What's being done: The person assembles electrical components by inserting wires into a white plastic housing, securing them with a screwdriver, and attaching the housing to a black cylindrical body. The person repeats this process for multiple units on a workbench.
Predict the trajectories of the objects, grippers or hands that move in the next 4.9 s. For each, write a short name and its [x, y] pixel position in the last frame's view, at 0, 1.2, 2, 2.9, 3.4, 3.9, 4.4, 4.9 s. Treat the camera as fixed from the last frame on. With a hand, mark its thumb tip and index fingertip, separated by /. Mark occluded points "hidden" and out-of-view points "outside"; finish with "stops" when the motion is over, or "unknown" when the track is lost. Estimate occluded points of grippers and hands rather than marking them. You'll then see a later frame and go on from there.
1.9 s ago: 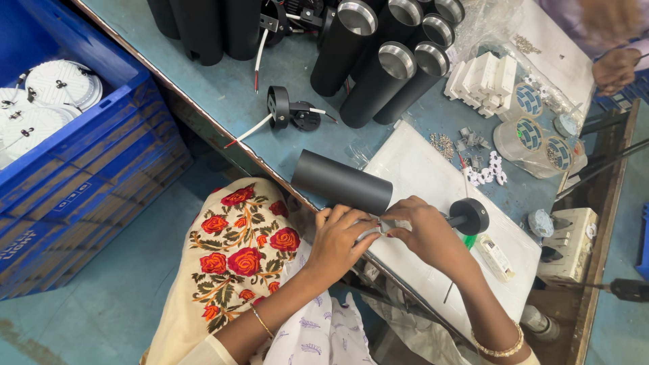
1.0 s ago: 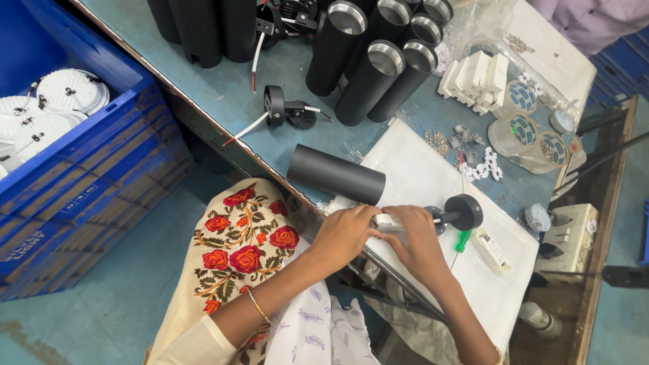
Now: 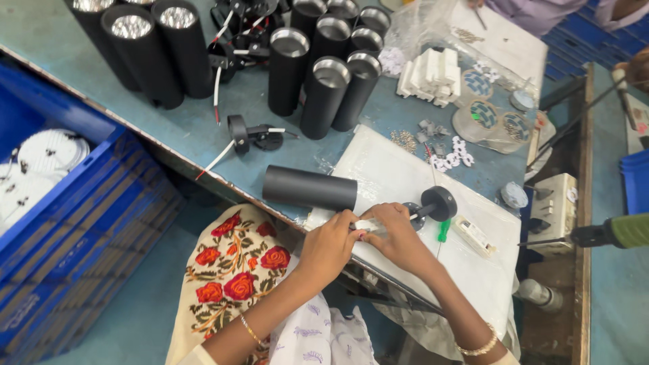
black cylindrical lamp body: [310, 190] [396, 192] [403, 202] [393, 205] [405, 202] [397, 204] stops
black mounting bracket with cable: [433, 206] [578, 126] [512, 140] [455, 208] [446, 224] [433, 216] [432, 216] [439, 223]
white plastic driver housing: [367, 226] [466, 179] [428, 174] [408, 192] [401, 197] [398, 197] [394, 197] [404, 198]
left hand: [363, 230]/[355, 221] [411, 222]/[400, 173] [413, 194]/[404, 160] [412, 221]/[407, 183] [421, 240]/[411, 177] [408, 229]/[402, 175] stops
right hand: [361, 239]/[364, 219] [560, 119]/[621, 132] [495, 142]/[550, 149] [451, 216]/[476, 213] [426, 230]/[457, 209] [402, 231]/[446, 209] [407, 242]/[440, 213] [407, 235]/[455, 217]

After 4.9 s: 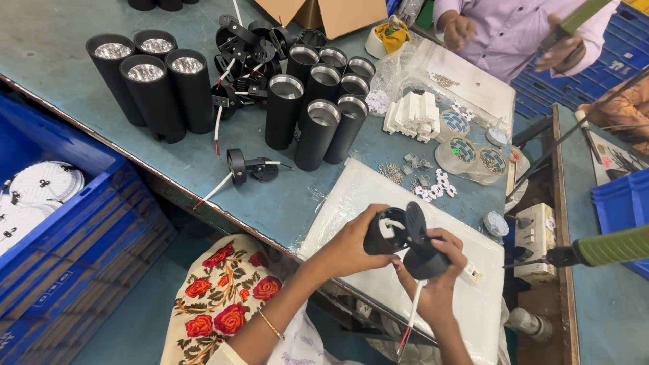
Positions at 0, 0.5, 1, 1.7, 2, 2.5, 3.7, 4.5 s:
black cylindrical lamp body: [384, 234] [397, 171] [433, 67] [482, 29] [511, 68] stops
black mounting bracket with cable: [422, 249] [443, 163] [471, 52] [513, 10] outside outside outside hidden
white plastic driver housing: [387, 227] [405, 154] [444, 54] [499, 15] outside hidden hidden hidden
black mounting bracket with cable: [249, 166] [249, 166] [249, 166] [249, 166] [249, 166] [249, 166] [252, 169] [312, 195]
white plastic driver housing: hidden hidden hidden hidden hidden hidden [401, 125] [408, 251]
left hand: [393, 260]/[389, 209] [417, 183]/[399, 149] [459, 79]/[425, 51] [496, 54]/outside [410, 75]/[366, 21] [175, 142]/[138, 128] [261, 182]/[248, 164] [309, 206]/[307, 206]
right hand: [394, 263]/[436, 244] [423, 269]/[462, 250] [419, 290]/[431, 282] [399, 276]/[401, 271] [403, 280]/[405, 277] [428, 211]/[437, 201] [394, 137]/[401, 120] [391, 275]/[385, 257]

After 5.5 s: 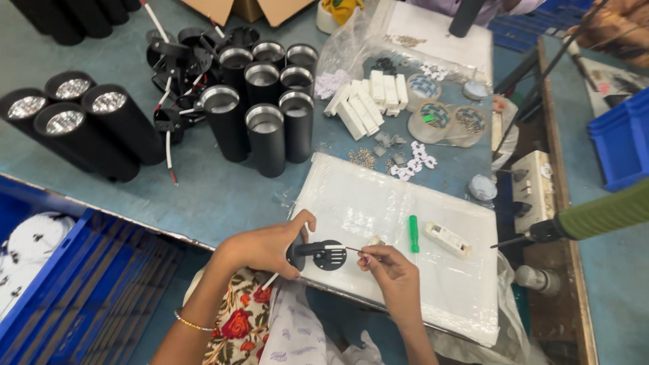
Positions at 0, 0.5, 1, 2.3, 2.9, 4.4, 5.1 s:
black mounting bracket with cable: [312, 250] [309, 230] stops
left hand: [294, 279]/[311, 229] [299, 251]/[304, 211] stops
right hand: [367, 260]/[365, 251] [355, 259]/[355, 253] stops

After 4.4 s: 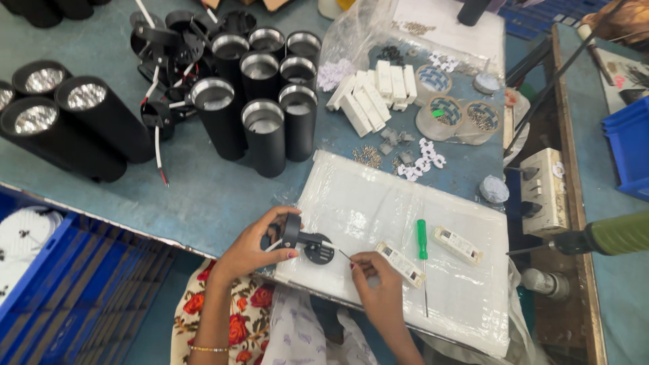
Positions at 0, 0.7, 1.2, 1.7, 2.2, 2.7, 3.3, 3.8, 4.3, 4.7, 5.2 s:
black mounting bracket with cable: [305, 238] [304, 240] [304, 238] [305, 237] [299, 243] [299, 247] [311, 218] stops
white plastic driver housing: [401, 264] [401, 264] [401, 264] [401, 264] [401, 264] [401, 264] [388, 268] stops
left hand: [297, 258]/[297, 215] [296, 261]/[297, 218] [297, 256]/[296, 215] [292, 253]/[299, 210] [279, 254]/[291, 206] [285, 270]/[284, 199] [304, 229]/[300, 165] [293, 236]/[286, 167] [295, 234]/[291, 176] [295, 237]/[294, 182] [293, 232]/[288, 178]
right hand: [353, 267]/[354, 260] [354, 268]/[355, 260] [357, 261]/[353, 254] [361, 261]/[356, 255] [357, 259]/[354, 252] [356, 265]/[354, 257] [384, 277]/[388, 258] stops

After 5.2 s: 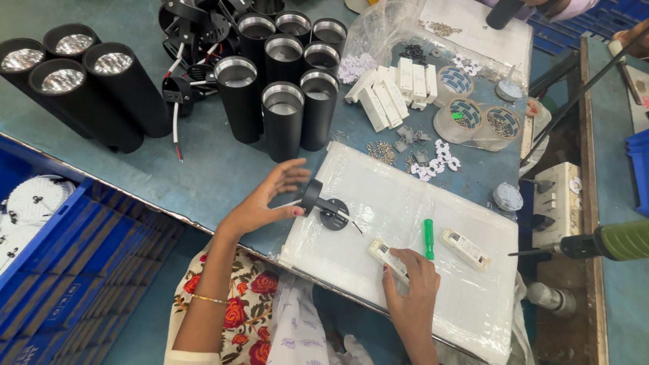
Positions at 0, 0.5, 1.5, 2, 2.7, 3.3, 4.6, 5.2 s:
black mounting bracket with cable: [321, 203] [319, 203] [320, 203] [319, 201] [311, 198] [310, 198] [305, 200] [304, 203]
left hand: [304, 214]/[304, 161] [315, 230]/[322, 172] [311, 226]/[325, 177] [291, 226]/[298, 168] [349, 230]/[356, 218] [341, 231]/[351, 220] [342, 231]/[341, 217] [332, 235]/[343, 225]

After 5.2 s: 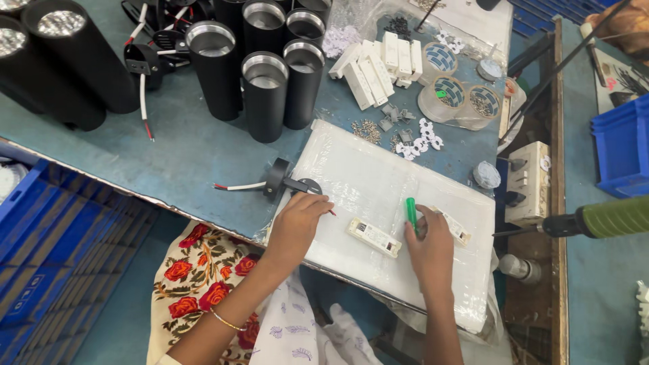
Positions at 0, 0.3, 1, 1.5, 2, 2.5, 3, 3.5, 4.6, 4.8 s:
black mounting bracket with cable: [289, 182] [291, 185] [304, 201] [302, 195] [304, 194] [306, 194] stops
white plastic driver housing: [374, 237] [374, 237] [362, 241] [361, 243] [364, 243] [364, 244] [366, 244] [371, 245] stops
green-handled screwdriver: [414, 224] [408, 234] [425, 236] [429, 242] [419, 243] [412, 245] [409, 246] [406, 246] [396, 240] [398, 241]
left hand: [319, 214]/[330, 204] [322, 219]/[329, 209] [327, 249]/[337, 235] [330, 244]/[333, 232] [328, 246]/[335, 233] [324, 245]/[331, 237] [328, 245]/[334, 237] [330, 246]/[334, 239] [333, 246]/[338, 238] [335, 247]/[339, 237]
right hand: [409, 225]/[419, 208] [400, 235]/[398, 217] [446, 234]/[412, 248] [463, 231]/[436, 260] [448, 227]/[423, 260] [441, 227]/[417, 257] [436, 228]/[416, 256] [436, 227]/[416, 259] [438, 214]/[418, 250] [439, 216]/[419, 251]

